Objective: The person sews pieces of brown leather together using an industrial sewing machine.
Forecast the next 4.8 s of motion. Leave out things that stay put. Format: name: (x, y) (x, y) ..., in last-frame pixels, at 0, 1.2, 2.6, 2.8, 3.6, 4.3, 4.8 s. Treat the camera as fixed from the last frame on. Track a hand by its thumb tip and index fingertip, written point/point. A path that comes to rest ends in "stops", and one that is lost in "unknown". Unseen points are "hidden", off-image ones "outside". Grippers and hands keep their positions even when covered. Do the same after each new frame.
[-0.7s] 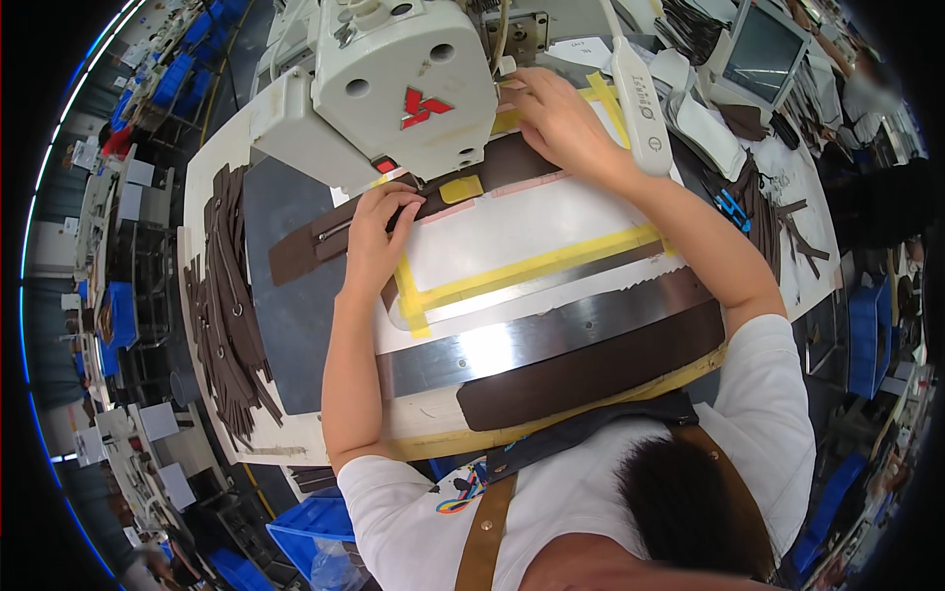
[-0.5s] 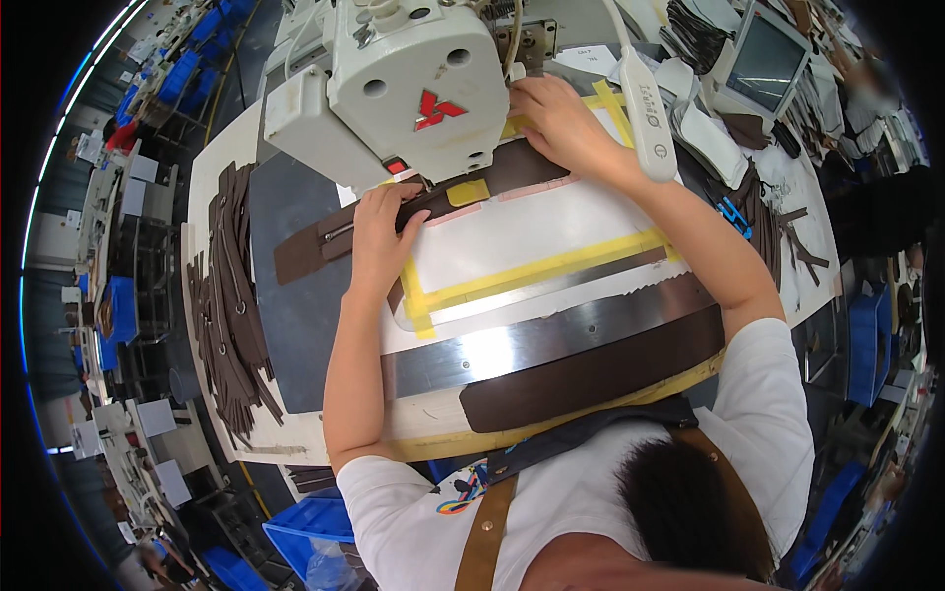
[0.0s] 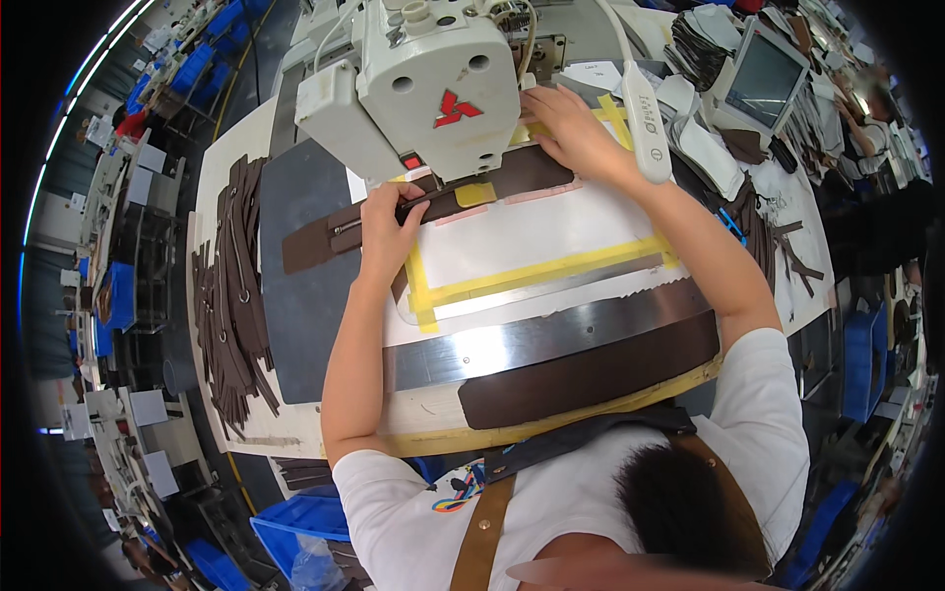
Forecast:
brown leather strip with zipper: (422, 202) (417, 205) (409, 198) (403, 204) (418, 204) (403, 219) (405, 218)
yellow slotted template flap: (532, 130) (527, 168) stops
small metal zipper slider: hidden hidden (761, 210) (764, 205) (407, 257) (387, 198) (393, 198)
left hand: (423, 204)/(413, 194) (406, 211)/(403, 202) (402, 202)/(397, 186) (394, 216)/(392, 203) (405, 253)/(405, 254) (377, 202)/(380, 188) (389, 206)/(387, 190)
right hand: (542, 130)/(525, 102) (549, 211)/(536, 190) (760, 213)/(765, 210) (763, 212)/(770, 211) (456, 273)/(456, 245) (422, 269)/(414, 196) (420, 270)/(412, 196)

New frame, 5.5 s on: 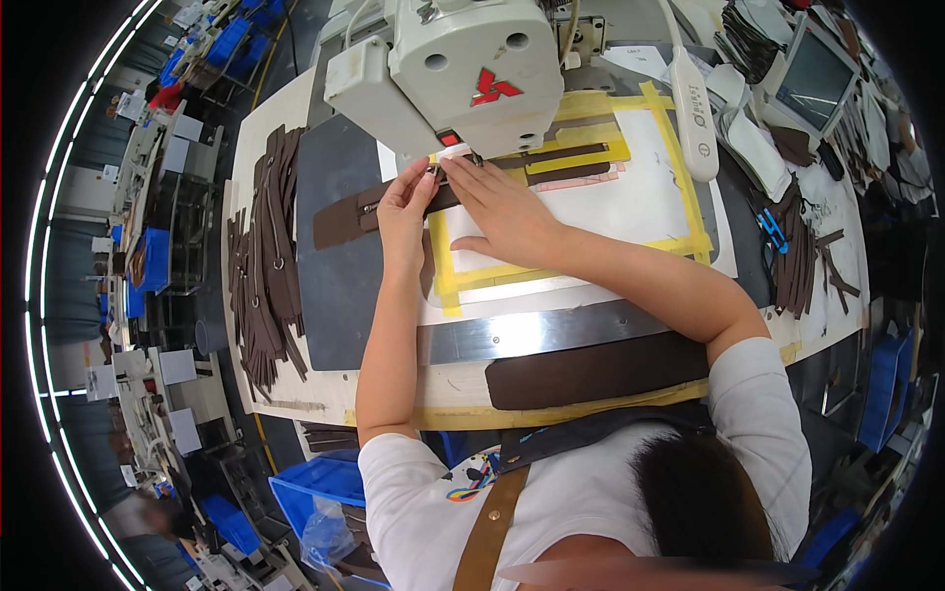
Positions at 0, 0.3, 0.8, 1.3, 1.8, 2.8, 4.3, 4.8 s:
brown leather strip with zipper: (444, 194) (445, 194) (453, 182) (464, 181) stops
left hand: (428, 174)/(426, 161) (430, 173)/(431, 159) (453, 182)/(409, 152) (479, 184)/(468, 153) (513, 177)/(491, 150) stops
right hand: (456, 244)/(451, 170) (456, 244)/(452, 170) (474, 224)/(451, 194) (518, 229)/(500, 194) (580, 180)/(567, 161) (551, 178)/(538, 154) (577, 161)/(543, 159) (574, 167)/(544, 163)

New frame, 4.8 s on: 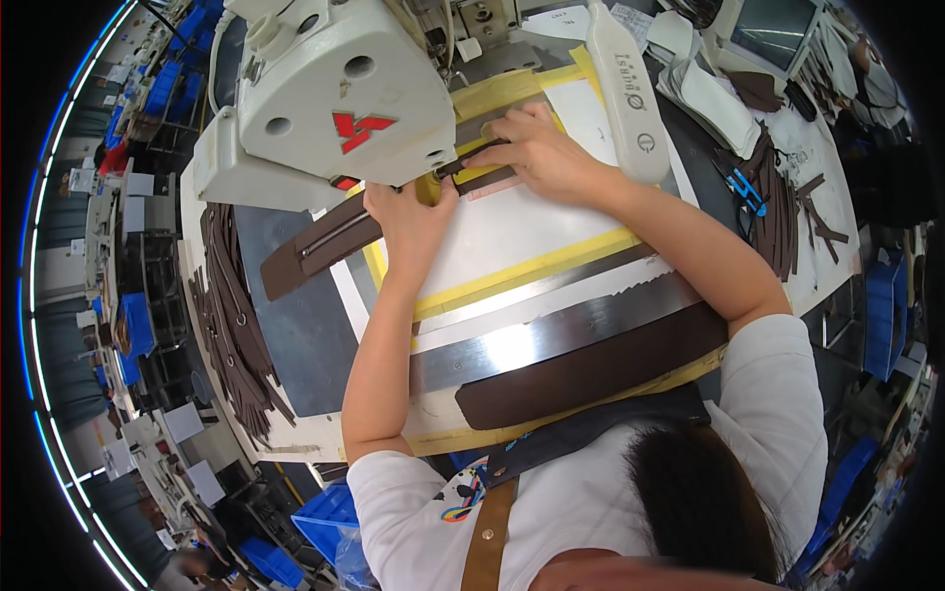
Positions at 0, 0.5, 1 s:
left hand: (450, 181)/(423, 161) (479, 233)/(452, 191) (457, 217)/(442, 185)

